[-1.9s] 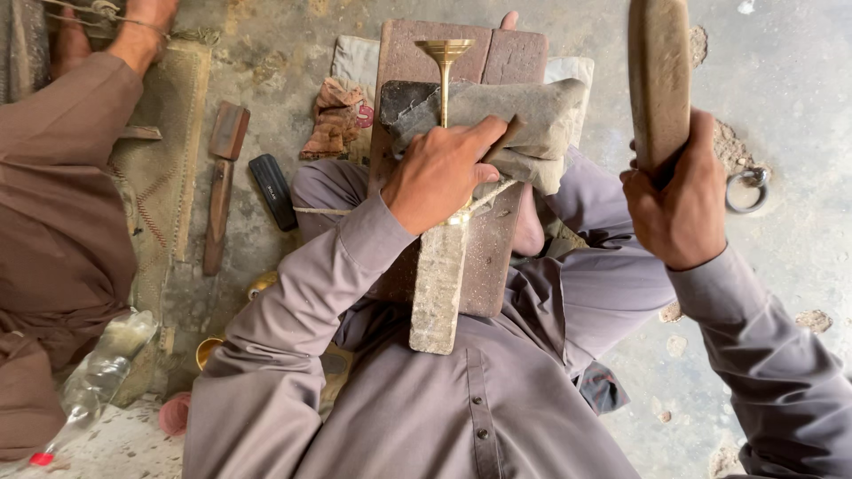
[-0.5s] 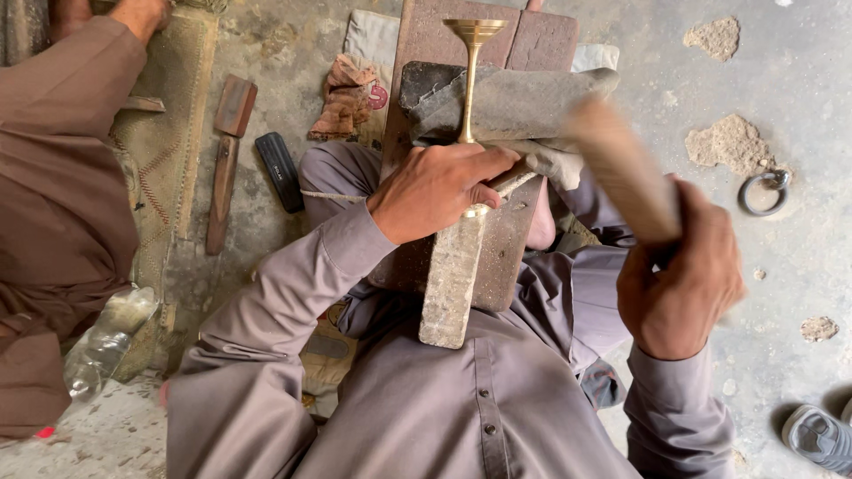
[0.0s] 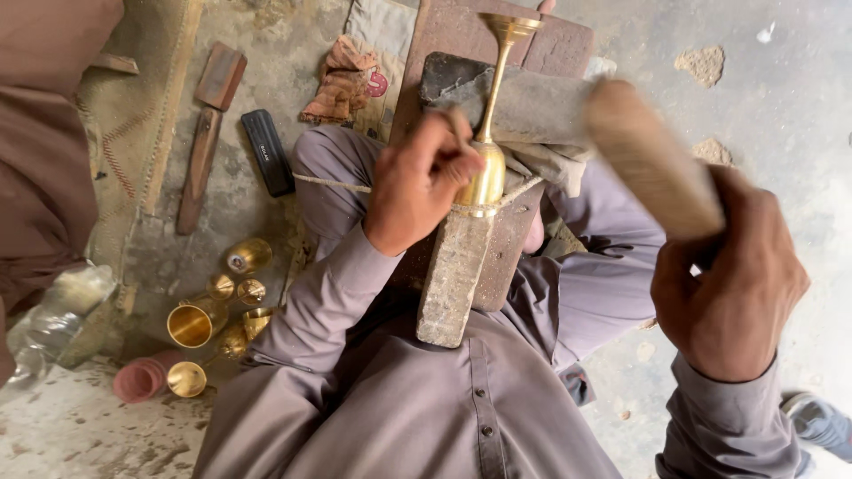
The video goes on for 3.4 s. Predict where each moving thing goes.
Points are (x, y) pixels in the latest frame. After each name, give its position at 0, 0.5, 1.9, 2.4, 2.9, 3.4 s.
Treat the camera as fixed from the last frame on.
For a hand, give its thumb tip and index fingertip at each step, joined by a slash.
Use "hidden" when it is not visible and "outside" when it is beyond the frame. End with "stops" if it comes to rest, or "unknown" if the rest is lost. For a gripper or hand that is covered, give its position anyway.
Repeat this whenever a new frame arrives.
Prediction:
wooden mallet stick: (672, 186) (664, 111) hidden hidden (522, 83) (596, 110)
small metal chisel: (461, 133) (453, 120) (464, 110) (473, 110) (458, 147) (471, 148)
left hand: (482, 151)/(467, 138) (477, 150)/(457, 115) (482, 136)/(465, 103) (491, 139)/(474, 107) (476, 161)/(460, 140) (483, 159)/(468, 143)
right hand: (696, 224)/(718, 176) (715, 135)/(713, 80) unknown

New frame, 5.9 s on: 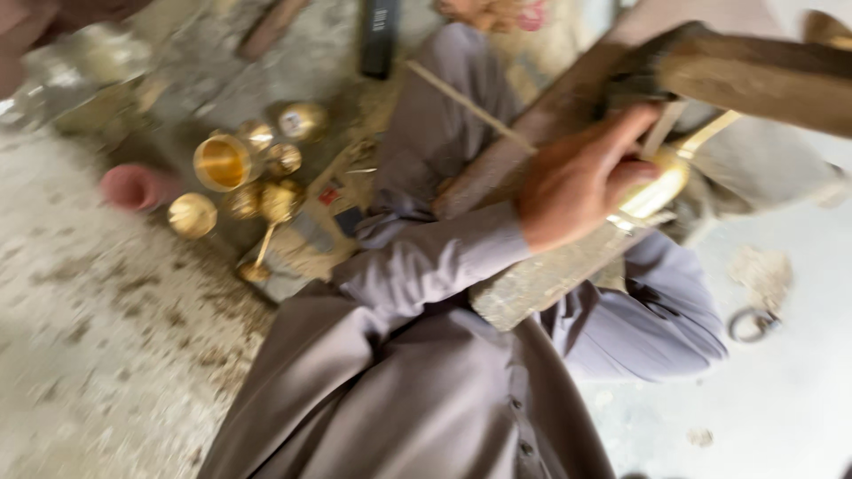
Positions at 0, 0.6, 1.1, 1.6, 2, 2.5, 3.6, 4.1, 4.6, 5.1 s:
wooden mallet stick: hidden (821, 94) outside outside (832, 281) (805, 350) (709, 259) (802, 299) (760, 350) (814, 282)
small metal chisel: (659, 130) (618, 146) (685, 141) (697, 172) (683, 196) (663, 219) (658, 168) (736, 212) (712, 252) (729, 198)
left hand: (655, 163)/(655, 123) (640, 176)/(618, 158) (678, 185)/(700, 133) (684, 208)/(710, 163) (671, 222)/(712, 182) (637, 223)/(702, 207) (654, 201)/(664, 171) (707, 239)/(757, 197) (676, 233)/(739, 250) (704, 230)/(735, 193)

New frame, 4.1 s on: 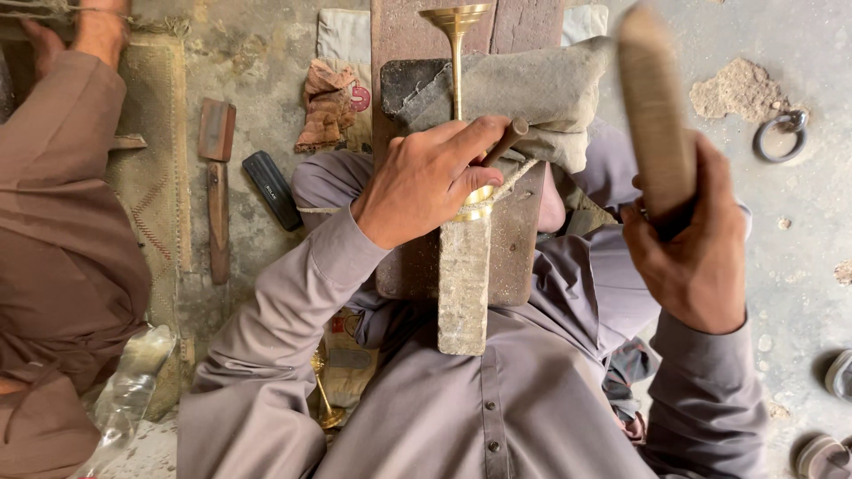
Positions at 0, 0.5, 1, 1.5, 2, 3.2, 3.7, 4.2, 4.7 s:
wooden mallet stick: (660, 140) (681, 207) (638, 126) (612, 153) (660, 136) (649, 214) (645, 235) (592, 303) (631, 277)
small metal chisel: (502, 145) (537, 177) (482, 144) (466, 163) (496, 155) (496, 166) (523, 194) (519, 250) (522, 214)
left hand: (506, 180)/(503, 122) (502, 185)/(549, 160) (493, 179)/(482, 137) (487, 180)/(467, 151) (505, 183)/(498, 138) (501, 200)/(500, 143) (503, 207)/(524, 180) (493, 221)/(523, 231) (501, 219)/(532, 203)
right hand: (630, 209)/(676, 142) (643, 241)/(674, 209) (681, 158)/(683, 111) (670, 171)/(670, 115) (695, 172)/(698, 117) (658, 239)/(678, 218) (646, 261)/(673, 230) (593, 287)/(633, 269) (616, 289)/(650, 277)

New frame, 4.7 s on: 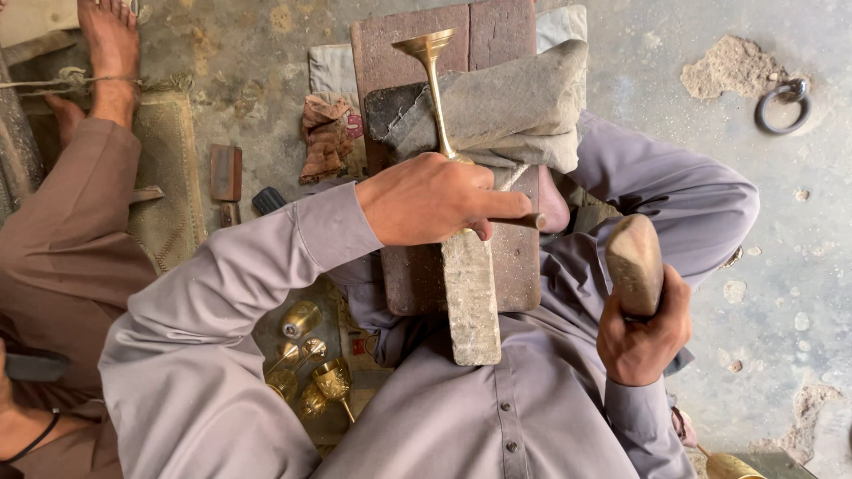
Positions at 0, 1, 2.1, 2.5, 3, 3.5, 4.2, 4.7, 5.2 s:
wooden mallet stick: (636, 273) (619, 205) (637, 174) (512, 198) (565, 139) (540, 146) (663, 186) (679, 92) (518, 132)
small metal chisel: (516, 220) (483, 197) (436, 171) (446, 217) (413, 187) (455, 188) (513, 189) (437, 186) (412, 200)
left hand: (497, 226)/(525, 208) (469, 205)/(499, 173) (463, 193)/(444, 174) (452, 235)/(442, 217) (446, 204)/(422, 180) (455, 213)/(444, 200) (491, 202)/(514, 174) (461, 206)/(443, 171) (442, 205)/(425, 207)
right hand: (623, 286)/(656, 271) (645, 215)/(662, 180) (646, 212)/(648, 162) (518, 249)/(512, 199) (557, 207)/(562, 160) (614, 121)/(583, 74) (656, 209)/(660, 176) (640, 172)/(659, 121) (560, 129)/(561, 101)

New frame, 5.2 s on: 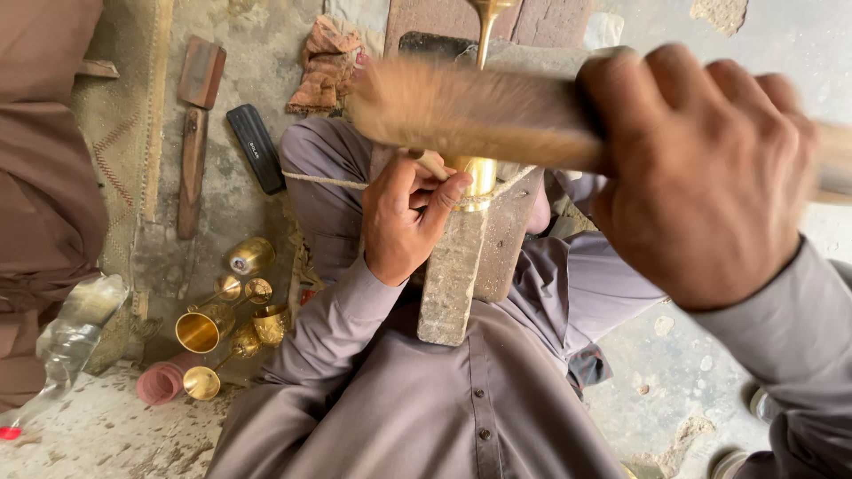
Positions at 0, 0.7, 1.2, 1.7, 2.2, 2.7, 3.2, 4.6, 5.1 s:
wooden mallet stick: (572, 126) (633, 100) (636, 228) (632, 249) (653, 174) (647, 142) (594, 171) (647, 205) (613, 232)
small metal chisel: (434, 166) (473, 150) (552, 188) (540, 173) (514, 161) (448, 145) hidden (552, 165) (539, 180)
left hand: (464, 180)/(444, 177) (498, 173)/(482, 146) (527, 184)/(563, 171) (515, 198)/(556, 154) (515, 188)/(527, 147) (490, 158)/(467, 153) (468, 192)/(449, 168) (533, 180)/(561, 148) (514, 175)/(560, 165)
right hand: (616, 135)/(628, 107) (712, 132)/(688, 89) (639, 260)/(660, 229) (613, 282)/(644, 258) (667, 205)/(681, 170) (695, 180)/(700, 136) (643, 149)/(641, 118) (650, 227)/(668, 206) (618, 256)/(638, 233)

